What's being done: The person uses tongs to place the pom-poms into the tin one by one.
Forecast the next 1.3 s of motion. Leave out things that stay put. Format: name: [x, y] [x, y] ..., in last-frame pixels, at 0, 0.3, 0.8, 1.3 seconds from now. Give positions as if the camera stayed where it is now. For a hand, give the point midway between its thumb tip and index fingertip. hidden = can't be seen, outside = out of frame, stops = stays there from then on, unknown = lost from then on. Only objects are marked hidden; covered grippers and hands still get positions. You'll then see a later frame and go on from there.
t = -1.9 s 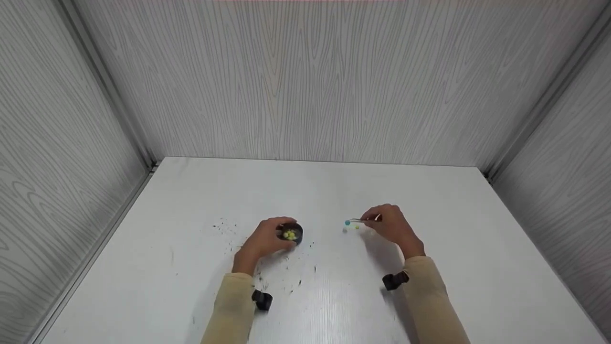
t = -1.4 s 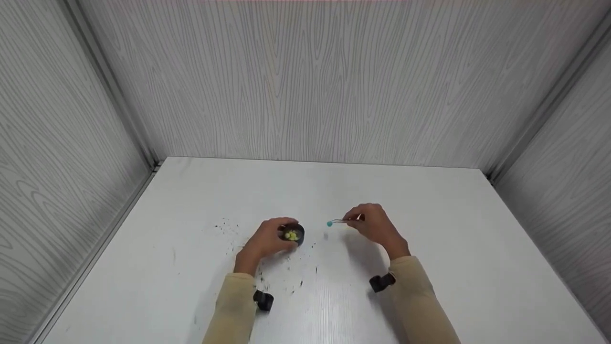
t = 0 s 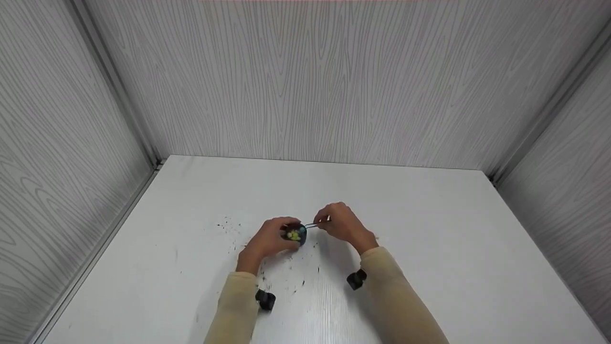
metal tweezers: [316, 225] [320, 221] [344, 220] [366, 221]
right hand: [312, 219] [316, 218] [339, 218] [361, 218]

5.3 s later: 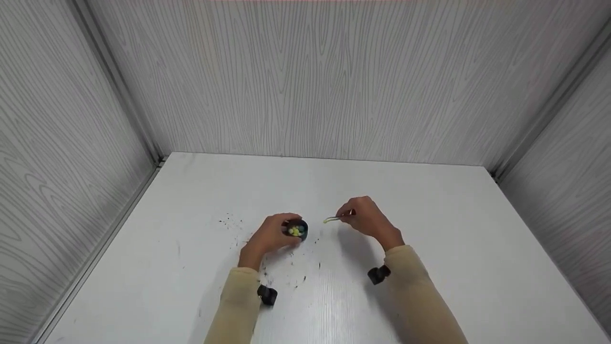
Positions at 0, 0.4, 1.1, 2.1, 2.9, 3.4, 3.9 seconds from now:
metal tweezers: [339, 217] [332, 219] [320, 220] [318, 224] [339, 219] [365, 222] [385, 222]
pale yellow pom-pom: [325, 222] [317, 223] [306, 224] [300, 229] hidden hidden hidden
right hand: [335, 214] [328, 215] [315, 217] [313, 220] [334, 216] [361, 219] [380, 220]

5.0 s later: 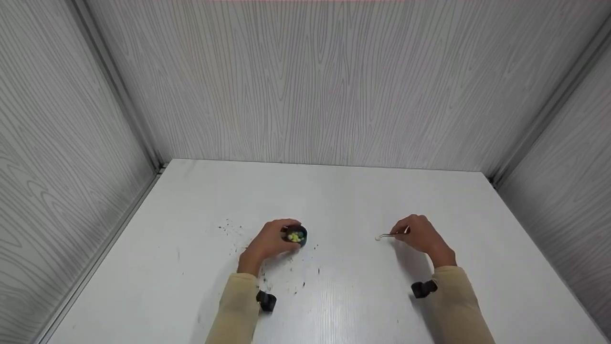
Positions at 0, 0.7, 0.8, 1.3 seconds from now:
metal tweezers: [392, 235] [380, 227] [376, 227] [356, 226]
white pom-pom: [377, 238] [363, 232] [359, 231] [338, 231]
right hand: [390, 231] [377, 225] [372, 224] [350, 223]

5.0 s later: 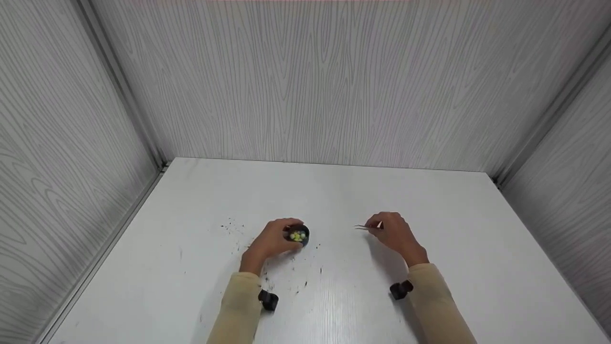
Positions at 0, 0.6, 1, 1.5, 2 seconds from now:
right hand: [364, 225] [371, 226] [373, 227] stops

